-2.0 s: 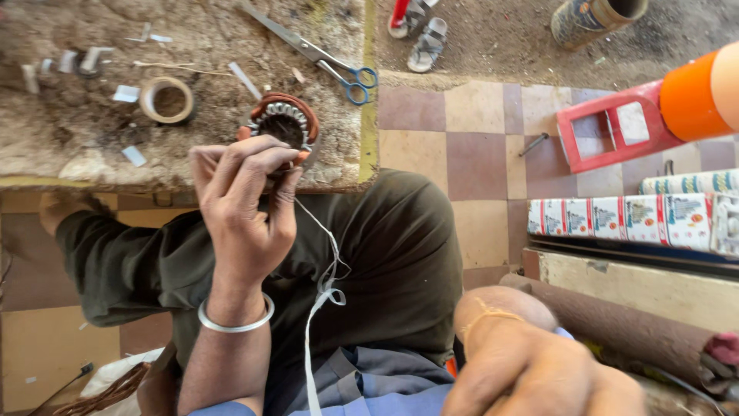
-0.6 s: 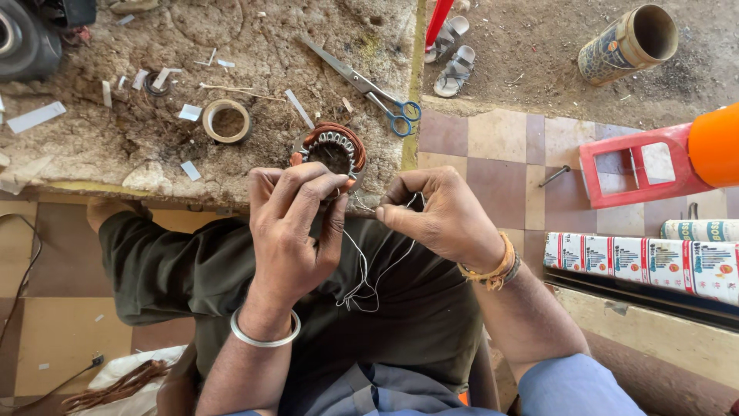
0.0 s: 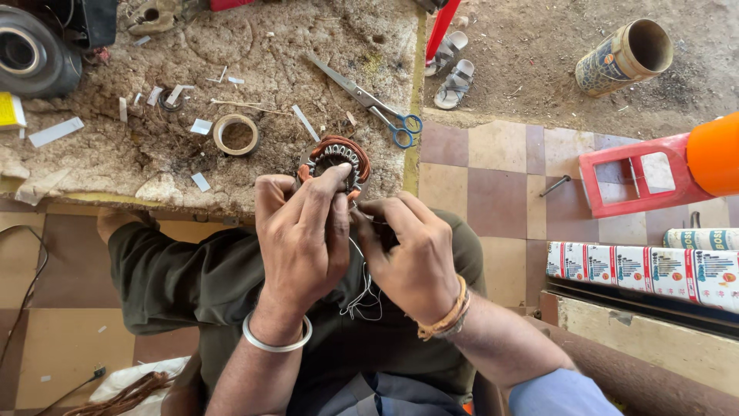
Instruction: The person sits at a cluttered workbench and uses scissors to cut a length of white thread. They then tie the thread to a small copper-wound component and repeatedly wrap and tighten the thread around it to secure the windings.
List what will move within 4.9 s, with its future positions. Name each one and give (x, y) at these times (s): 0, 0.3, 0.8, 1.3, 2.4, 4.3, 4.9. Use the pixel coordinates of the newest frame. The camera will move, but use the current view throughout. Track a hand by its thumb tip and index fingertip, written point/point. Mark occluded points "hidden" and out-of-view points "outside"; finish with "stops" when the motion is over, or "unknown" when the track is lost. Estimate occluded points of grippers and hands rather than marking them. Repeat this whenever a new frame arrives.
length of white thread: (363, 283) (364, 277) (368, 271) (375, 253) (364, 244) hidden hidden
left hand: (341, 194)/(345, 166) (339, 186)/(339, 159) (343, 170)/(337, 160) (330, 145)/(325, 137) (358, 210)/(360, 196) unknown
right hand: (360, 217)/(368, 205) (370, 216)/(374, 208) (362, 221)/(366, 205) (428, 261)/(395, 263) (366, 175)/(368, 145) unknown

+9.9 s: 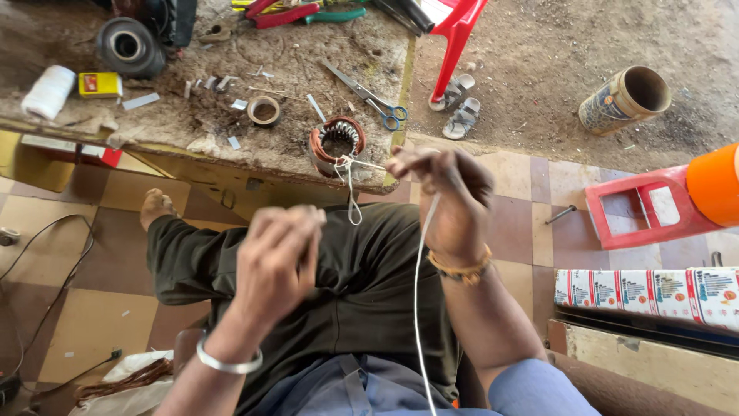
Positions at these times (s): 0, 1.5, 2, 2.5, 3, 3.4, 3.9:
length of white thread: (423, 237) hidden (425, 297) (370, 274) (343, 234) (333, 224) (301, 254)
left hand: (318, 233)/(319, 224) (361, 207)/(354, 179) (401, 293)/(410, 280) (339, 298)/(366, 285) (313, 312)/(333, 304) (319, 247)/(329, 215) (259, 184)/(258, 172)

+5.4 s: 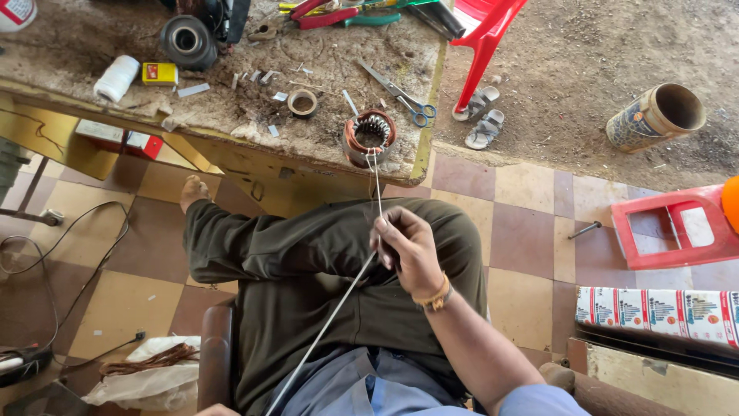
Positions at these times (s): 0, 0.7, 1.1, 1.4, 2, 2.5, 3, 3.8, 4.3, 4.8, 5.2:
length of white thread: (372, 254) (416, 273) (496, 240) (468, 239) (475, 234) (471, 228) (469, 228) (463, 247) (449, 320) (462, 253) (440, 334)
left hand: (265, 387)/(274, 385) (328, 257)/(324, 247) (338, 179)/(344, 182) (283, 163)/(287, 162) (369, 149)/(370, 141) (375, 161)/(381, 146) (368, 157)/(375, 146) stops
right hand: (380, 221)/(380, 229) (486, 254)/(478, 279) (543, 261)/(532, 279) (505, 268)/(505, 270) (391, 172)/(395, 158) (382, 177)/(385, 167) (382, 195)/(386, 189) (371, 209)/(377, 204) (439, 115)/(430, 134) (395, 183)/(388, 192) (357, 200)/(357, 192)

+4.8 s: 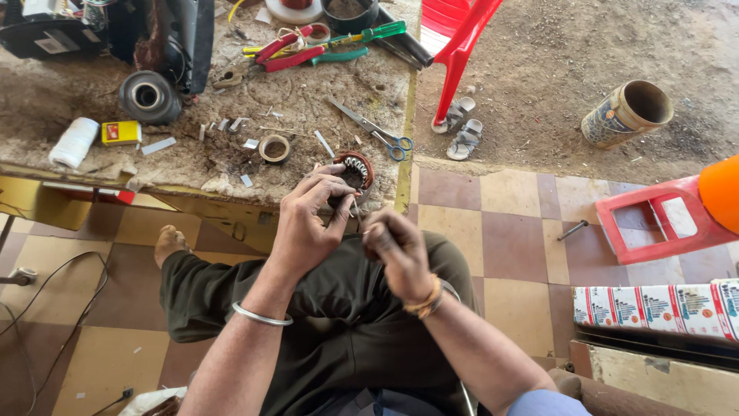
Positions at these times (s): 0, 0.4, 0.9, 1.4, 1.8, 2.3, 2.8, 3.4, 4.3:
length of white thread: (450, 291) (436, 380) (440, 286) (431, 317) (488, 309) (403, 291) (393, 281) (386, 270) (393, 280)
right hand: (375, 224)/(369, 234) (339, 244)/(337, 236) (427, 162)/(421, 184) (528, 401)/(522, 366) outside (383, 217)/(393, 211) (381, 210)/(389, 209) (372, 208)/(379, 208) (363, 213)/(369, 204)

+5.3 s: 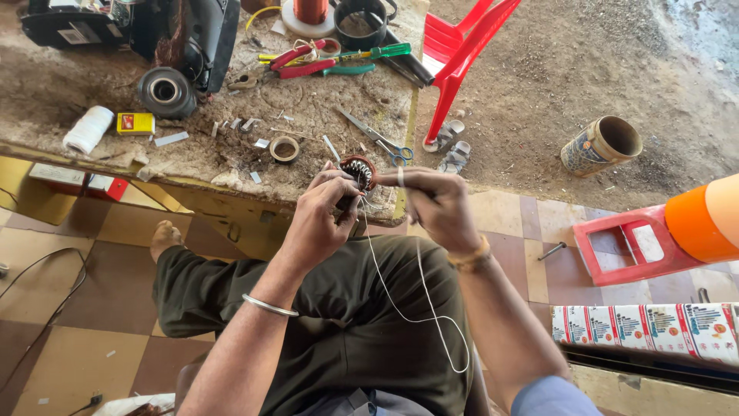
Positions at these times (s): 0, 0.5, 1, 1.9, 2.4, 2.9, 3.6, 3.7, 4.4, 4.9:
copper-wound motor stator: (356, 177) (353, 176) (352, 173) (359, 177) (344, 189) (337, 189) (353, 180) (356, 180) (356, 175) (355, 172)
length of white thread: (421, 312) (409, 282) (410, 276) (444, 283) (443, 274) (442, 264) (449, 289) (457, 299) (412, 274) (453, 375)
left hand: (358, 201)/(357, 193) (360, 200)/(359, 192) (359, 201)/(357, 192) (356, 204)/(353, 197) (338, 210)/(337, 206) (329, 205)/(330, 202) (346, 203)/(344, 203) (349, 202)/(348, 201) (353, 198)/(353, 194) (352, 199)/(355, 190)
right hand: (403, 191)/(382, 179) (360, 179)/(353, 168) (360, 161)/(372, 149) outside unknown

